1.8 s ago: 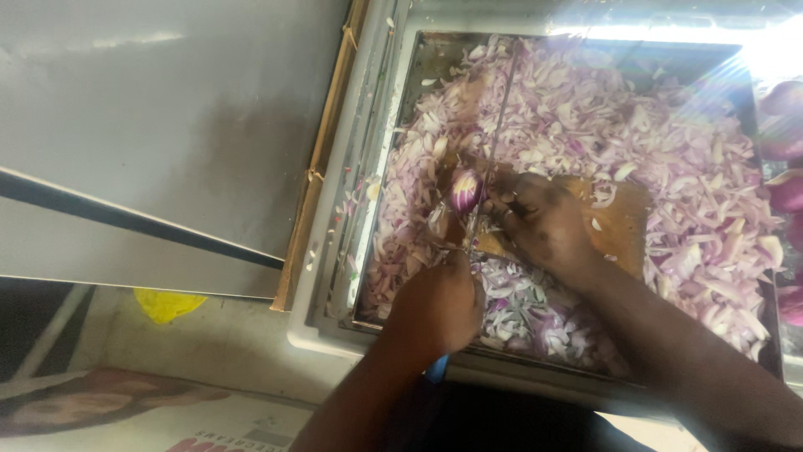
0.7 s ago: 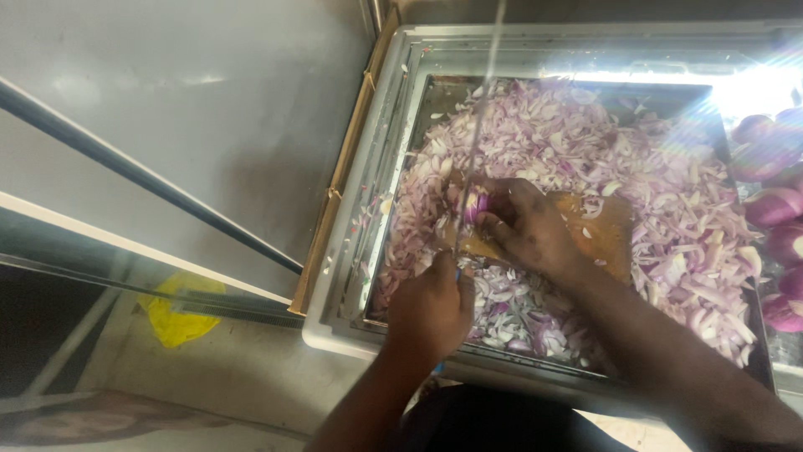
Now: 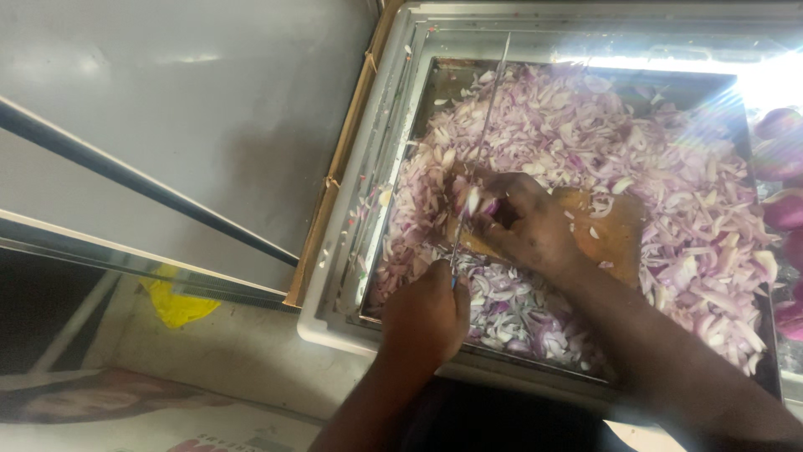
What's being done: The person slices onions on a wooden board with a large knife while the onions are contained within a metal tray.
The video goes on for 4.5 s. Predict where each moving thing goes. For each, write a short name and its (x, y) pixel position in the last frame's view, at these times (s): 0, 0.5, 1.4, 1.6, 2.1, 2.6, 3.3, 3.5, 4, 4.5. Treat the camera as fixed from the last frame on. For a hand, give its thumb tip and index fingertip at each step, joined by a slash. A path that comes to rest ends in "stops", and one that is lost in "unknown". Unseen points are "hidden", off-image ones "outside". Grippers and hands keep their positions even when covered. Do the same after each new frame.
long knife with blue handle: (469, 195) (473, 197) (483, 215) (479, 235) (481, 232) (408, 213) (467, 216) (472, 209) (472, 192) (480, 182)
small red onion piece: (478, 203) (473, 203) (477, 206) (471, 206) (471, 206) (468, 214) (489, 209) (487, 206) (482, 204) (496, 200)
red onion half: hidden hidden (500, 206) (503, 204) hidden hidden (604, 225) stops
left hand: (464, 282)/(449, 286) (463, 288)/(447, 290) (472, 305)/(458, 289) (466, 332)/(454, 319) (462, 334)/(449, 327) (433, 299)/(425, 304) (453, 292)/(443, 274) (451, 291)/(441, 271) (450, 270)/(438, 260) (464, 259)/(442, 235)
right hand: (478, 220)/(488, 192) (483, 224)/(483, 196) (489, 229)/(496, 197) (494, 226)/(502, 196) (588, 229)/(597, 214) (483, 235)/(448, 193) (488, 224)/(483, 193) (495, 220)/(492, 202) (499, 221)/(491, 201) (506, 211)/(498, 190)

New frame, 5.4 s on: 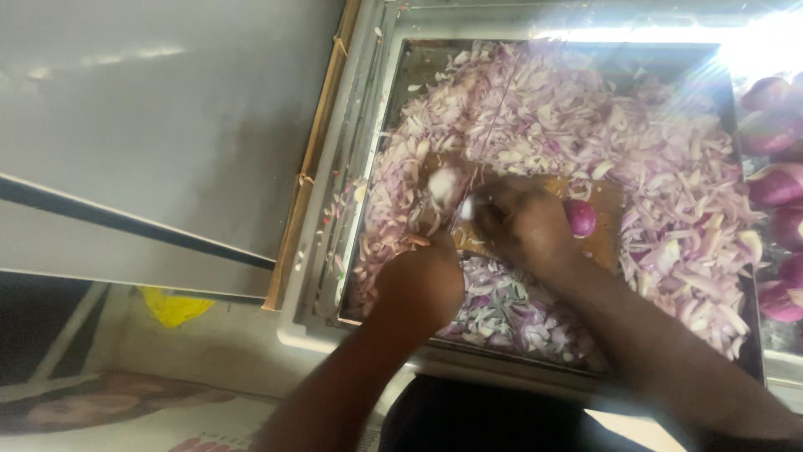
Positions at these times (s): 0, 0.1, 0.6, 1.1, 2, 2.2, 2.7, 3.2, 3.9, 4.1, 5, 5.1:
long knife with blue handle: (469, 186) (468, 185) (463, 184) (468, 190) (420, 187) (440, 175) (462, 187) (480, 220) (447, 186) (453, 182) (467, 179) (471, 179)
red onion half: (580, 217) (580, 217) (580, 217) (580, 217) (580, 217) (580, 217) (580, 217) (557, 222) (462, 196) (462, 196) (465, 197) (466, 202)
left hand: (447, 261)/(435, 251) (449, 260)/(436, 250) (449, 258)/(433, 238) (454, 265)/(437, 236) (426, 269)/(408, 242) (435, 265)/(414, 244) (446, 271)/(424, 234) (448, 305)/(438, 300) (434, 271)/(416, 235) (441, 263)/(430, 249) (447, 252)/(435, 236) (448, 252)/(437, 238)
right hand: (480, 208)/(475, 196) (483, 209)/(479, 197) (479, 215)/(481, 205) (480, 221)/(485, 210) (468, 215)/(480, 196) (468, 201)/(473, 199) (476, 205)/(479, 201) (560, 240)/(551, 213) (469, 209)/(463, 194) (473, 209)/(467, 195) (477, 211)/(475, 199) (475, 212)/(478, 202)

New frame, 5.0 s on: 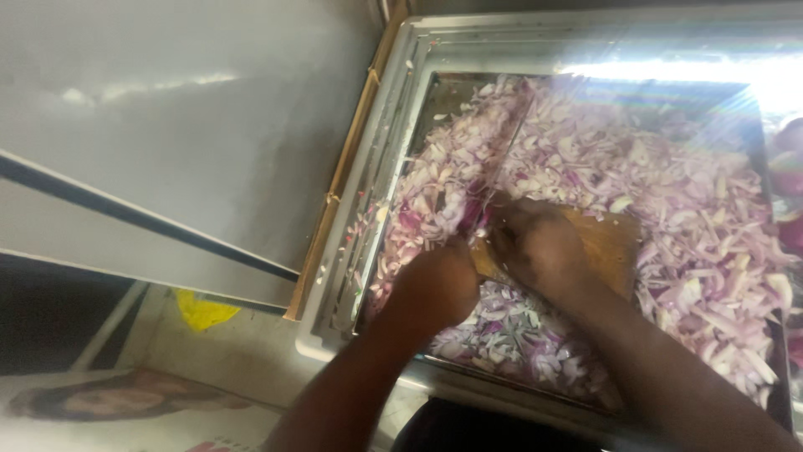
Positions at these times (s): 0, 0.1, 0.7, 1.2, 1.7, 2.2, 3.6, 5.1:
long knife with blue handle: (486, 201) (490, 201) (491, 200) (478, 215) (475, 201) (391, 223) (457, 248) (468, 210)
left hand: (462, 271)/(452, 255) (463, 272)/(453, 257) (468, 273)/(458, 250) (451, 281)/(438, 265) (448, 284)/(438, 267) (401, 290)/(398, 290) (448, 333)/(437, 321) (489, 311)/(479, 294)
right hand: (494, 233)/(493, 221) (492, 234)/(496, 224) (498, 237)/(512, 238) (489, 231)/(491, 211) (491, 234)/(485, 221) (469, 239)/(456, 219) (618, 217)/(610, 179) outside

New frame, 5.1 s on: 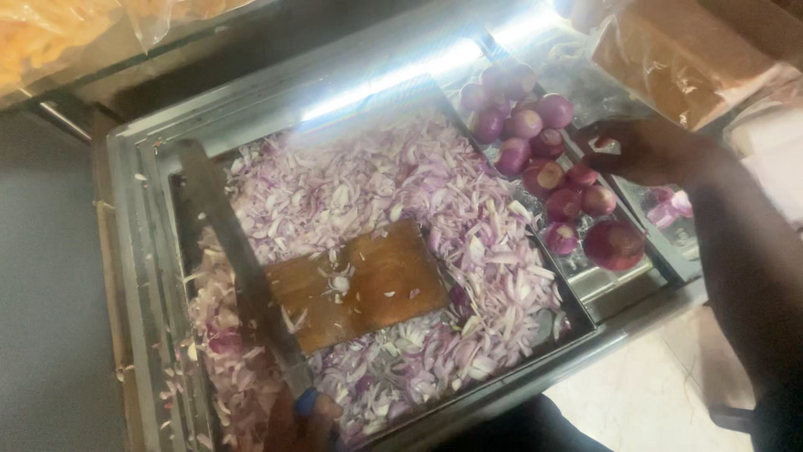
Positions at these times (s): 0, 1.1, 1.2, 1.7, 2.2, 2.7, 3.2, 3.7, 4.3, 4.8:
long knife with blue handle: (257, 301) (227, 309) (249, 290) (204, 313) (209, 344) (222, 363) (193, 376) (228, 367) (233, 364) (240, 362)
large peeled red onion: (614, 245) (598, 247) (608, 254) (298, 294) (284, 314) (281, 316) (272, 322) stops
left hand: (332, 385)/(316, 373) (311, 388)/(305, 392) (321, 387)/(318, 393) (290, 403)/(271, 377) (252, 440)/(230, 411) outside/(223, 414) outside/(199, 427) outside/(221, 413) outside/(228, 417) outside/(236, 411)
right hand: (584, 162)/(576, 136) (596, 282)/(593, 219) (599, 289)/(593, 226) (323, 326)/(277, 273) (299, 351)/(263, 296) (290, 349)/(277, 291) (281, 351)/(258, 308) (272, 359)/(292, 324) (264, 361)/(266, 319) (265, 358)/(271, 312)

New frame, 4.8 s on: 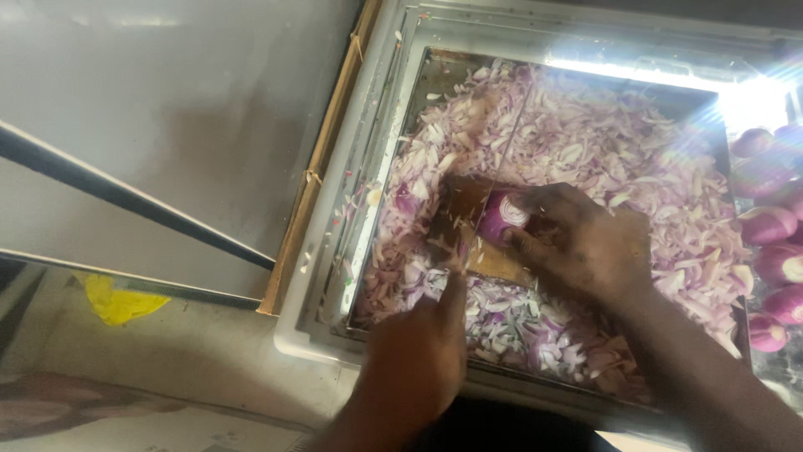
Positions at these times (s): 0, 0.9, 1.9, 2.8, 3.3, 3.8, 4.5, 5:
long knife with blue handle: (479, 226) (488, 213) (491, 212) (488, 215) (491, 219) (484, 225) (484, 245) (491, 232)
left hand: (459, 324)/(454, 261) (471, 315)/(462, 252) (477, 308)/(470, 249) (476, 319)/(464, 255) (474, 314)/(469, 257) (476, 321)/(461, 267) (469, 343)/(457, 283) (480, 326)/(467, 261)

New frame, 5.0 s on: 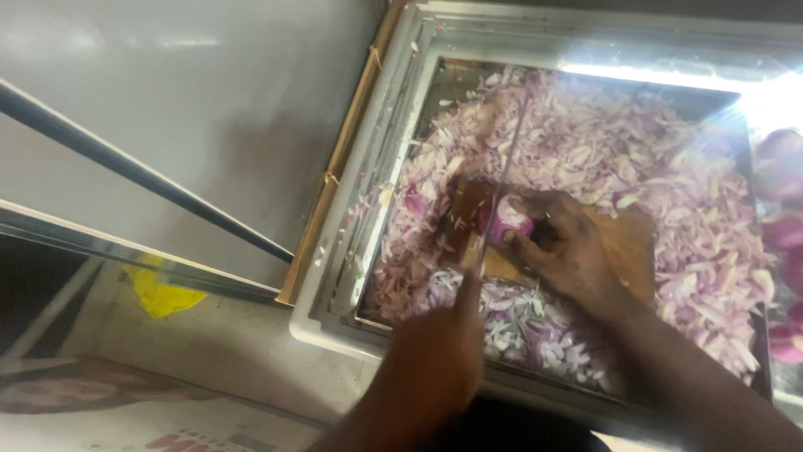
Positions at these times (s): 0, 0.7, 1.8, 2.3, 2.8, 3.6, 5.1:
long knife with blue handle: (487, 232) (491, 215) (489, 211) (493, 215) (483, 237) (491, 205) (491, 215)
large peeled red onion: (508, 218) (508, 218) (501, 218) (500, 219) (496, 215) (494, 228) (495, 221)
left hand: (477, 324)/(464, 261) (484, 302)/(471, 251) (482, 315)/(466, 270) (481, 324)/(472, 262) (469, 360)/(458, 295) (480, 324)/(471, 273) (493, 303)/(478, 258)

